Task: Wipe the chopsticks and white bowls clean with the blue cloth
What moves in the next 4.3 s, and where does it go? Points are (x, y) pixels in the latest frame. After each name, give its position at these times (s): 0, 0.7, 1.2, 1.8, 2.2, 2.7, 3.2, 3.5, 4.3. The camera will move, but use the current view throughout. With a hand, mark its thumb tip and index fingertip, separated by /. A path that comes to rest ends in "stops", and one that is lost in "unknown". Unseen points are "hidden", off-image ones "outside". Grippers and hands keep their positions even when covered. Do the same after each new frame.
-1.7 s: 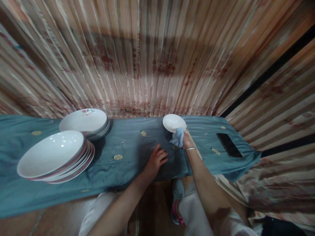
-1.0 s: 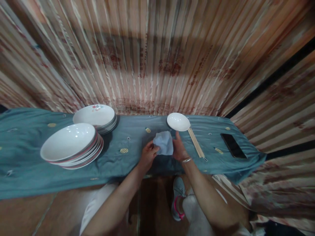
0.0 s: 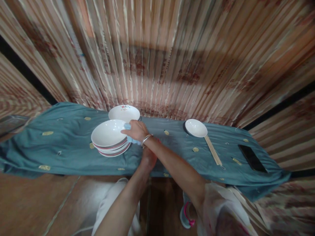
light blue cloth: (129, 132) (130, 127) (176, 146) (178, 141) (173, 148) (164, 141) (172, 157) (175, 146) (176, 161)
white bowl with red flower print: (110, 132) (113, 132) (160, 134) (173, 148) (173, 147) (174, 146) (174, 148) (175, 149) (178, 150)
left hand: (151, 140)/(153, 139) (150, 140)/(150, 137) (146, 136)/(153, 135) (169, 146)/(167, 144) (168, 144)/(163, 140) (165, 143)/(164, 140) (170, 147)/(165, 142) (171, 147)/(167, 142) (172, 146)/(170, 143)
right hand: (123, 132)/(128, 129) (128, 124)/(130, 121) (173, 135)/(174, 136) (185, 142)/(184, 135) (177, 151)/(174, 153) (167, 144)/(162, 141) (177, 159)/(175, 162) (181, 148)/(177, 150) (180, 162)/(175, 162)

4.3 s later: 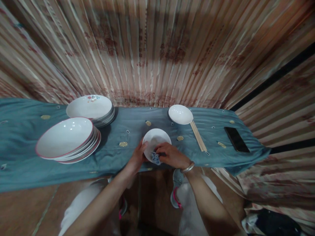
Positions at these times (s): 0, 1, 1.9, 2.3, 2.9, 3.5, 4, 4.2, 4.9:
light blue cloth: (156, 157) (144, 139) (153, 140) (149, 154) (162, 140) (145, 133) (146, 156) (156, 149) (148, 133)
white bowl with red flower print: (157, 144) (156, 143) (154, 145) (155, 144) (154, 144) (155, 142) (150, 140) (152, 141) (157, 145)
left hand: (149, 141)/(149, 136) (146, 140)/(148, 137) (149, 141)/(147, 135) (147, 140)/(147, 137) (148, 140)/(146, 135) (146, 139)/(146, 134) (143, 139)/(143, 133) (145, 140)/(143, 133) (147, 140)/(149, 135)
right hand: (159, 157)/(154, 158) (147, 143)/(143, 139) (157, 141)/(154, 139) (153, 154)/(145, 153) (169, 143)/(164, 142) (149, 136)/(144, 131) (151, 155)/(146, 155) (160, 150)/(158, 151) (154, 136)/(149, 129)

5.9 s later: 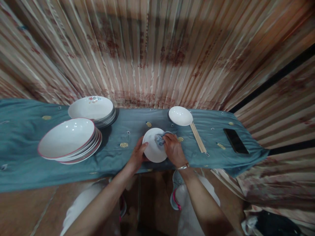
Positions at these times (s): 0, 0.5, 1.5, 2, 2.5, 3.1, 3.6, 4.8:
light blue cloth: (160, 140) (149, 154) (147, 155) (159, 138) (157, 152) (151, 130) (145, 152) (145, 157)
white bowl with red flower print: (155, 145) (156, 146) (160, 150) (157, 149) (151, 143) (153, 144) (153, 142) hidden
left hand: (149, 142)/(147, 136) (147, 141)/(148, 137) (147, 143)/(151, 144) (150, 143)/(151, 140) (145, 141)/(142, 136) (147, 141)/(145, 135) (141, 139)/(145, 135) unknown
right hand: (165, 141)/(160, 140) (152, 153)/(145, 154) (150, 154)/(146, 152) (164, 138)/(160, 136) (161, 153)/(160, 153) (153, 133)/(151, 130) (146, 153)/(145, 154) (146, 160)/(148, 158)

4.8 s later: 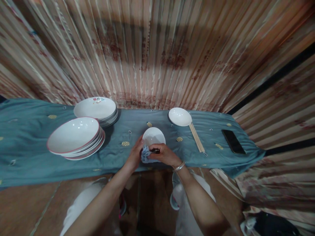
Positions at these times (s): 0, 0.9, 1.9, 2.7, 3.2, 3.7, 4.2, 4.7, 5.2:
light blue cloth: (146, 154) (153, 134) (168, 140) (179, 129) (162, 133) (165, 132) (169, 131) (152, 137) (164, 132)
white bowl with red flower print: hidden (155, 143) (158, 143) (157, 144) (153, 143) (156, 140) (161, 149) (154, 142) (153, 139)
right hand: (147, 157)/(148, 155) (154, 134)/(153, 132) (162, 147)/(162, 145) (174, 136)/(173, 129) (164, 135)/(161, 126) unknown

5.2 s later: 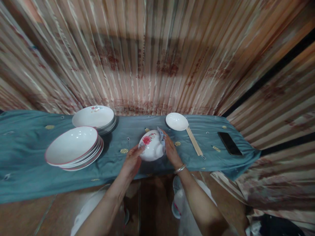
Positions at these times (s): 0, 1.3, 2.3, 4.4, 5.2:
light blue cloth: (161, 138) (146, 139) (159, 141) (162, 135) (168, 137)
white bowl with red flower print: (151, 146) (153, 135) (147, 135) (151, 142) (152, 138)
left hand: (146, 146)/(147, 144) (142, 136)/(148, 135) (137, 134)/(142, 128) (147, 142)/(149, 143) (143, 137)/(147, 134)
right hand: (165, 137)/(159, 130) (149, 147)/(146, 134) (157, 142)/(160, 133) (162, 130)/(157, 127) (168, 131)/(160, 130)

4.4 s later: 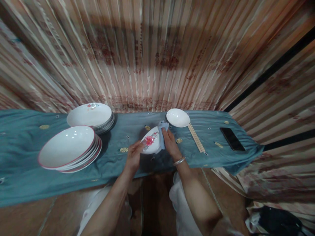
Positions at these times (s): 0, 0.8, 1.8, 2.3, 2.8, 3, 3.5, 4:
light blue cloth: (162, 133) (169, 134) (143, 142) (146, 134) (166, 130) (170, 132) (157, 146) (150, 149)
white bowl with red flower print: (152, 141) (153, 136) (142, 134) (151, 139) (156, 143) (156, 141) (148, 134) (143, 132)
left hand: (147, 141)/(149, 141) (143, 135)/(147, 132) (136, 135)/(140, 132) (141, 137)/(147, 133) (151, 143)/(153, 144) (148, 140)/(151, 139) (138, 132)/(142, 126) (135, 132)/(139, 126)
right hand: (163, 128)/(158, 125) (169, 129)/(161, 127) (142, 150)/(145, 135) (146, 139)/(147, 125) (168, 128)/(162, 128) (169, 128)/(162, 127) (161, 136)/(152, 133) (148, 145)/(142, 152)

